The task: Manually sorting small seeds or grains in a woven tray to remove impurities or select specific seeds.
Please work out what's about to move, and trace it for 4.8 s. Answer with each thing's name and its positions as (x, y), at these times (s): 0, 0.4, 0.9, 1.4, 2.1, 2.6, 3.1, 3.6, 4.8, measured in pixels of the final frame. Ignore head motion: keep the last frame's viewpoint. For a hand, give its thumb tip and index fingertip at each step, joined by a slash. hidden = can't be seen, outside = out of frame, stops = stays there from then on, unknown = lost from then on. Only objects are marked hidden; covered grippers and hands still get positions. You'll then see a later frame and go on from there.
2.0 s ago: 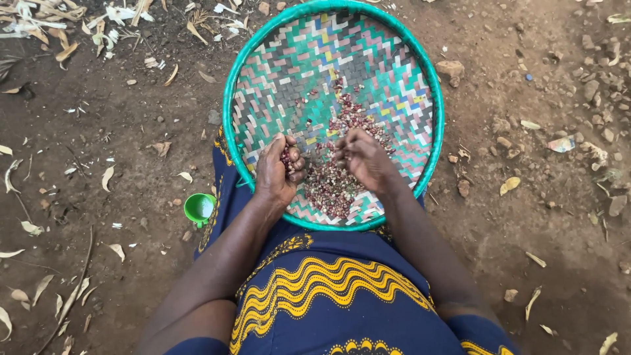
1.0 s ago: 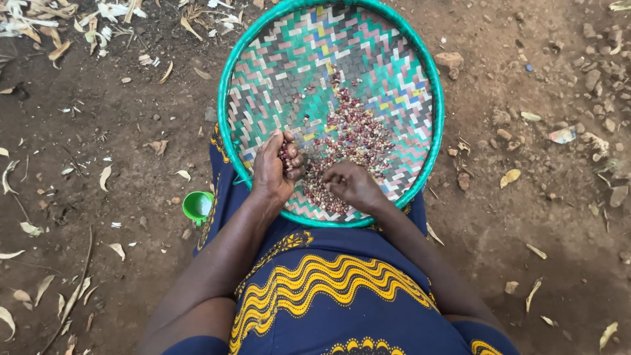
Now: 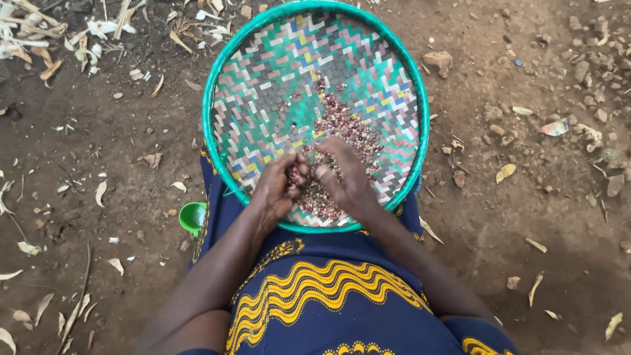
handful of dark red beans: (295, 176) (277, 168) stops
pile of mixed red and pale beans: (337, 158) (336, 155) (329, 168) stops
left hand: (292, 154)/(301, 158) (266, 143)/(279, 149) stops
right hand: (318, 166)/(319, 144) (300, 218)/(297, 183) (345, 150)/(341, 146) (351, 148)/(353, 146) (337, 151)/(335, 148) (332, 155)/(328, 152) (330, 148)/(326, 141) (321, 155)/(318, 150) (352, 159)/(348, 155)

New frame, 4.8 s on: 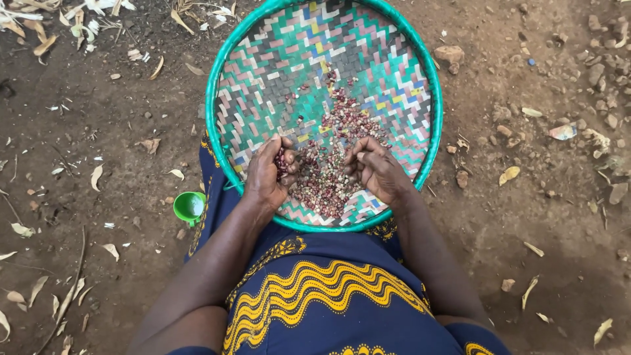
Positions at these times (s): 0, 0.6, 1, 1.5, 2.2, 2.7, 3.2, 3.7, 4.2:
right hand: (360, 155)/(356, 150) (335, 183)/(328, 177) (340, 178)/(335, 172) (323, 173)/(320, 167) (327, 174)/(321, 164) (336, 154)/(333, 152) (318, 166)/(314, 159) (318, 166)/(321, 161) (317, 161)/(316, 159)

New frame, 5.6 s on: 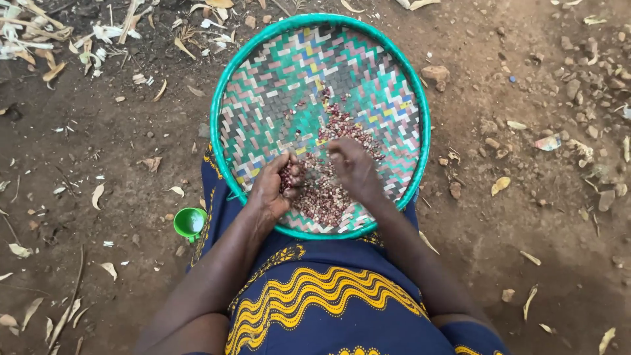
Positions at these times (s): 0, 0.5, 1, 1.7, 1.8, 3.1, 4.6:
right hand: (334, 152)/(327, 150) (345, 153)/(342, 149) (379, 136)/(378, 132) (336, 144)/(335, 140) (337, 146)/(336, 142) (342, 146)/(342, 142) (337, 132)/(333, 126)

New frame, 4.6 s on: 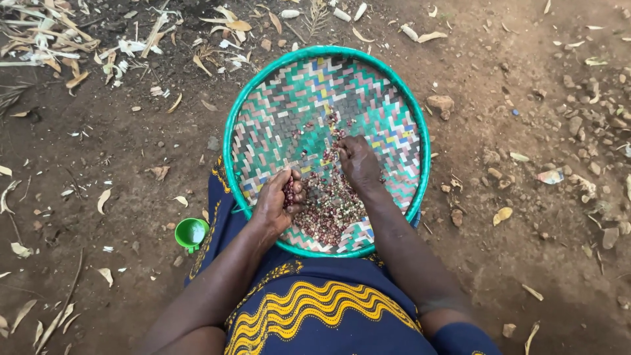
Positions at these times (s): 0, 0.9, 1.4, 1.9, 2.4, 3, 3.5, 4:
handful of dark red beans: (290, 192) (285, 192) (283, 187) (284, 187) (284, 189) (274, 187) stops
left hand: (286, 169)/(296, 176) (289, 164)/(297, 170) (280, 161)/(291, 169) (276, 163)/(287, 171) (275, 165)/(288, 173) (263, 160)/(278, 168) stops
right hand: (343, 153)/(340, 147) (340, 160)/(356, 146) (342, 213)/(342, 201) (317, 226)/(319, 221) (364, 198)/(361, 188) (351, 195)/(352, 191) (360, 186)/(354, 184) (345, 199)/(343, 196)

